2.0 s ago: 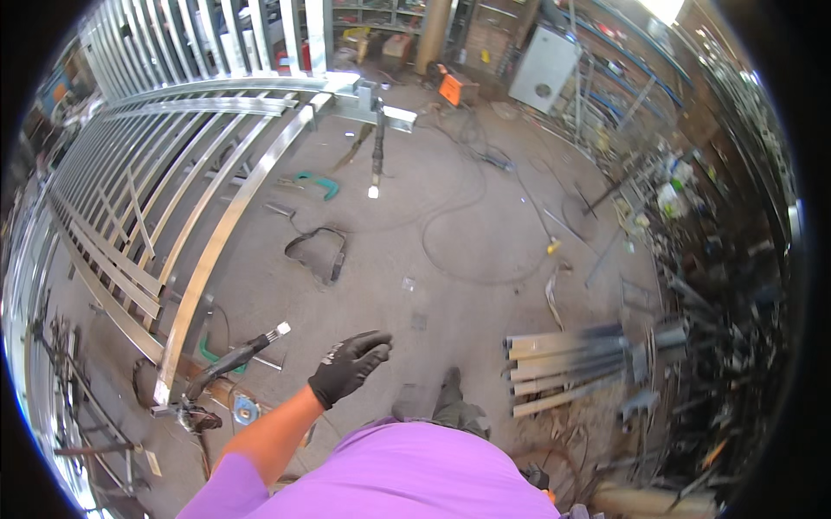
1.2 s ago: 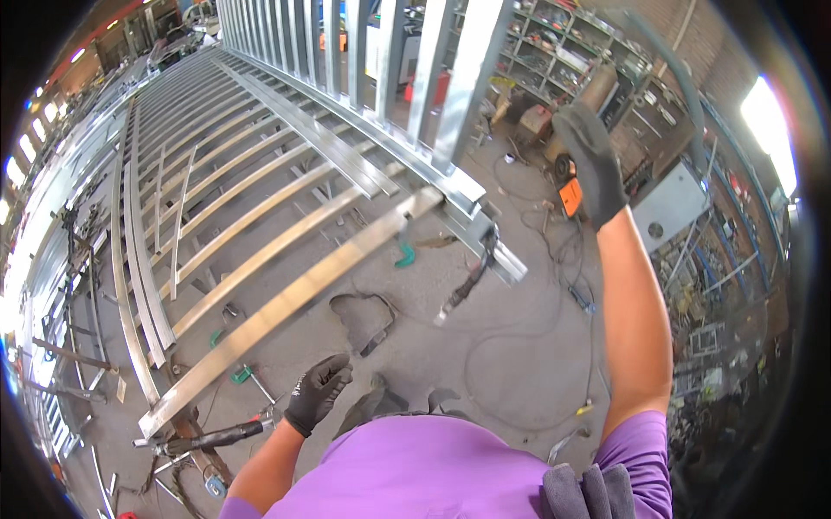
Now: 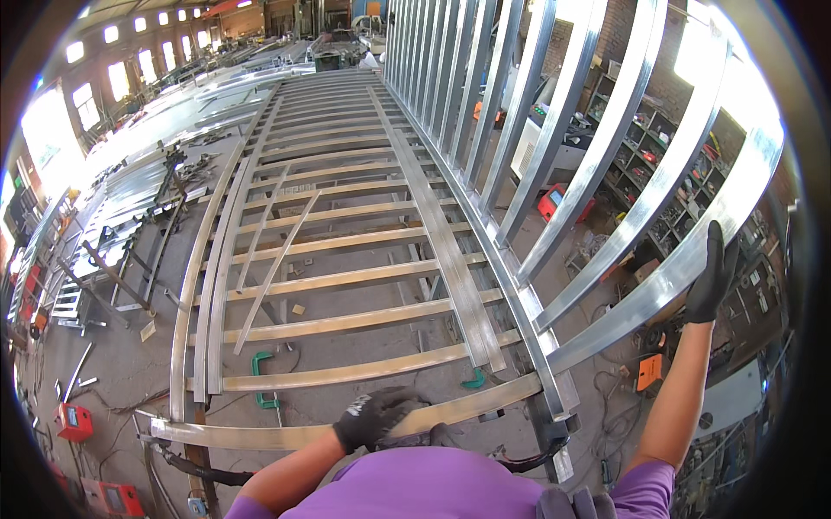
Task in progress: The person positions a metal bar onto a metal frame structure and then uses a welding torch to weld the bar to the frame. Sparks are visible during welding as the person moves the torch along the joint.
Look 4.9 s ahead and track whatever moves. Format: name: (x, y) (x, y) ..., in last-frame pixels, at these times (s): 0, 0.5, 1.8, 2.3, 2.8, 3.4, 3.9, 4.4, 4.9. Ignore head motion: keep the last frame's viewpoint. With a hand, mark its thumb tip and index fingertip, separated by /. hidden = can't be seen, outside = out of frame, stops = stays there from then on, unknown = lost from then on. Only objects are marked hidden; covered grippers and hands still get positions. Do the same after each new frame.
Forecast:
large silver metal railing panel: (519, 97) (536, 116) (562, 154) (553, 166) (555, 139) (436, 164) (368, 194) (315, 227) (315, 221)
left hand: (409, 409)/(413, 396) (516, 396)/(521, 367) (585, 326)/(584, 341) (570, 354)/(581, 331) (564, 306)/(549, 316) (371, 344)/(370, 332) (276, 380)/(283, 371) (231, 392)/(227, 405) (269, 455)/(264, 402)
right hand: (718, 231)/(721, 215) (711, 230)/(715, 214) (724, 273)/(703, 237) (732, 268)/(720, 242) (703, 244)/(712, 232) (618, 305)/(597, 279) (566, 356)/(523, 323) (529, 379)/(487, 356) (531, 392)/(495, 366)

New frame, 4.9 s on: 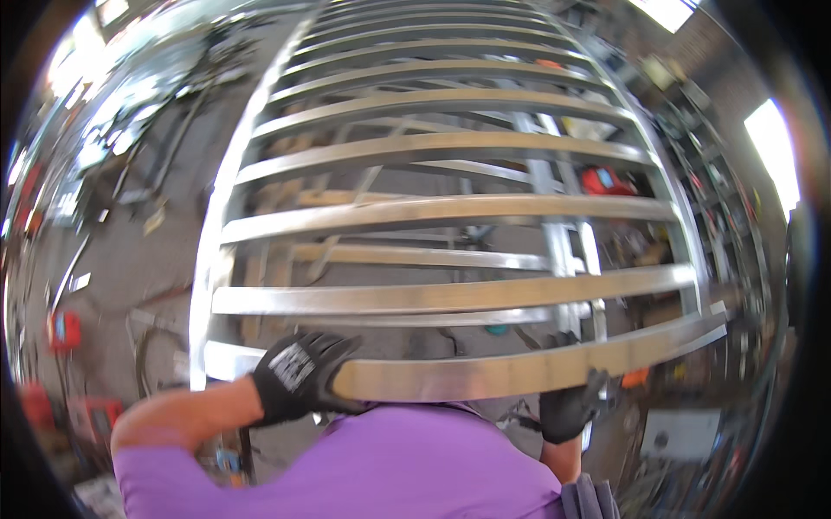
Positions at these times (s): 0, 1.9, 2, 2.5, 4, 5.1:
large silver metal railing panel: (448, 143) (261, 258) stops
silver welding torch with hose: (307, 411) (307, 411) (307, 411) (307, 411) (357, 486) outside
left hand: (359, 408)/(352, 341) (324, 476)/(310, 464) (321, 499)/(311, 491) outside/(325, 518) (159, 441)/(163, 446) (167, 354)/(182, 350)
right hand: (605, 374)/(579, 342) (449, 394)/(440, 386) (439, 402)/(431, 393) (345, 454)/(344, 434) (321, 457)/(326, 448) outside

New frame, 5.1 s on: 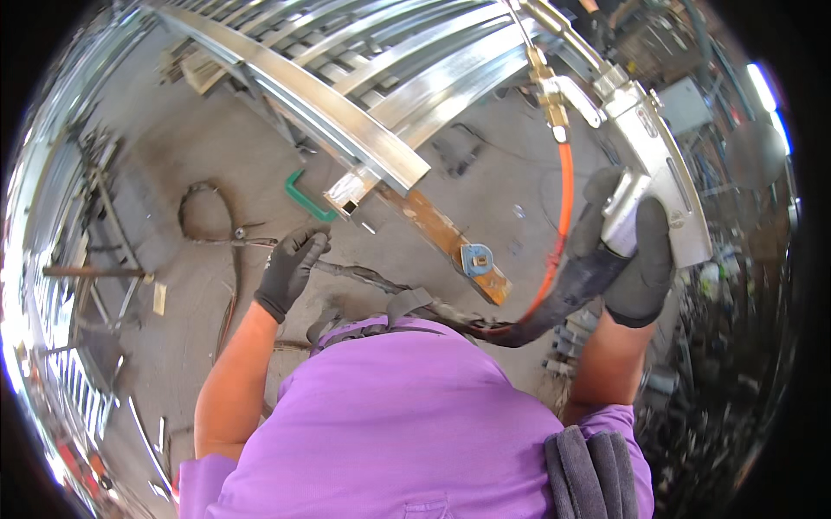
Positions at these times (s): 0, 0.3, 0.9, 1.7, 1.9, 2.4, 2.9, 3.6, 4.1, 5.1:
silver welding torch with hose: (645, 162) (693, 214) (485, 120) (453, 117) (454, 118) (453, 117) (453, 114) (453, 116) (451, 115) (457, 120)
left hand: (321, 238)/(326, 232) (340, 234)/(347, 225) (399, 189)/(403, 178) (423, 201)/(413, 148) (423, 196)/(411, 143) (423, 199)/(410, 147) (422, 190)/(409, 147) (424, 191)/(413, 150) (424, 192)/(412, 151) (425, 199)/(416, 152)
right hand: (654, 197)/(602, 176) (704, 255)/(676, 247) (499, 162)/(487, 154) (456, 154)/(458, 152) (462, 157)/(460, 160) (457, 153)/(456, 151) (461, 153)/(457, 151) (465, 149)/(461, 159) (462, 146)/(459, 159) (468, 155)/(463, 161)

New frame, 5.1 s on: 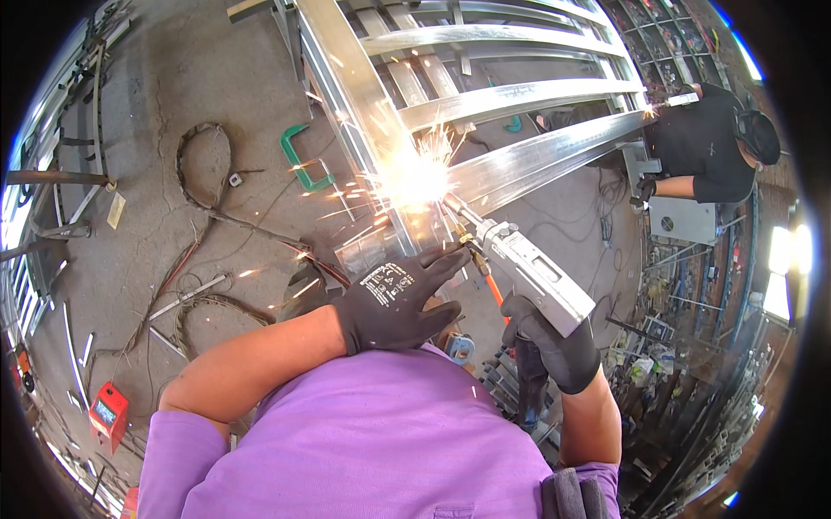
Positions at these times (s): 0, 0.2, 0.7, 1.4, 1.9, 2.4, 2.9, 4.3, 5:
silver welding torch with hose: (532, 272) (532, 274) (533, 278) (534, 284) (534, 287) (535, 291) (535, 296) (533, 267) (531, 266)
left hand: (450, 312)/(465, 252) (450, 311)/(464, 252) (450, 313)/(467, 255) (451, 317)/(472, 262) (448, 318)/(470, 267) (447, 322)/(468, 269) (446, 324)/(470, 274) (449, 310)/(461, 247) (452, 311)/(461, 247)
right hand: (520, 311)/(508, 301) (514, 314)/(508, 290) (512, 318)/(510, 292) (517, 320)/(508, 315) (514, 321)/(511, 300) (514, 325)/(511, 304) (515, 330)/(513, 306) (511, 300)/(508, 295) (514, 298)/(507, 300)

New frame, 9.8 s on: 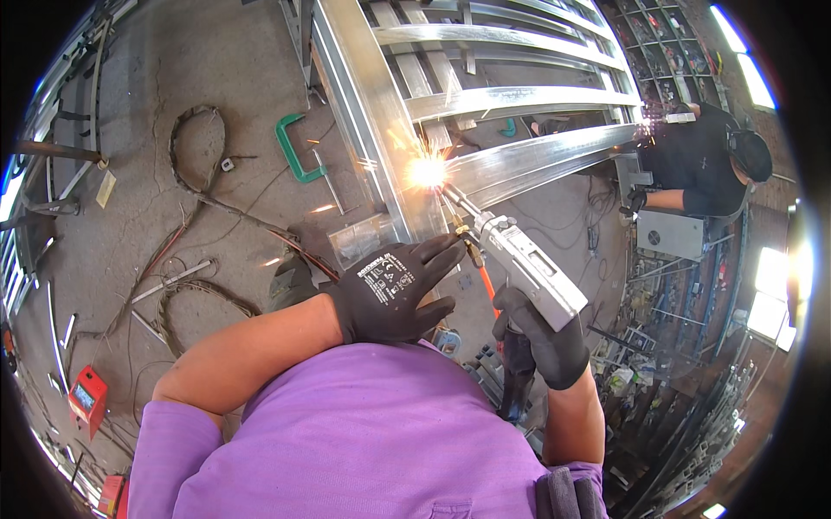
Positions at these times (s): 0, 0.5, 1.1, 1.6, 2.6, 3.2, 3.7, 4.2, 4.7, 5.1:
silver welding torch with hose: (527, 266) (527, 272) (528, 277) (528, 283) (528, 293) (528, 295) (528, 294) (528, 293) (544, 285) (529, 265)
left hand: (440, 307)/(460, 243) (442, 308)/(461, 249) (440, 310)/(462, 256) (440, 310)/(463, 259) (434, 315)/(463, 271) (435, 315)/(461, 272) (436, 314)/(462, 270) (437, 314)/(461, 270) (435, 317)/(472, 258) (439, 306)/(462, 243)
right hand: (508, 299)/(502, 295) (509, 303)/(505, 296) (508, 310)/(503, 306) (509, 320)/(504, 299) (511, 324)/(504, 323) (513, 329)/(502, 324) (514, 328)/(502, 320) (513, 329)/(501, 324) (523, 318)/(514, 305) (512, 303)/(504, 299)

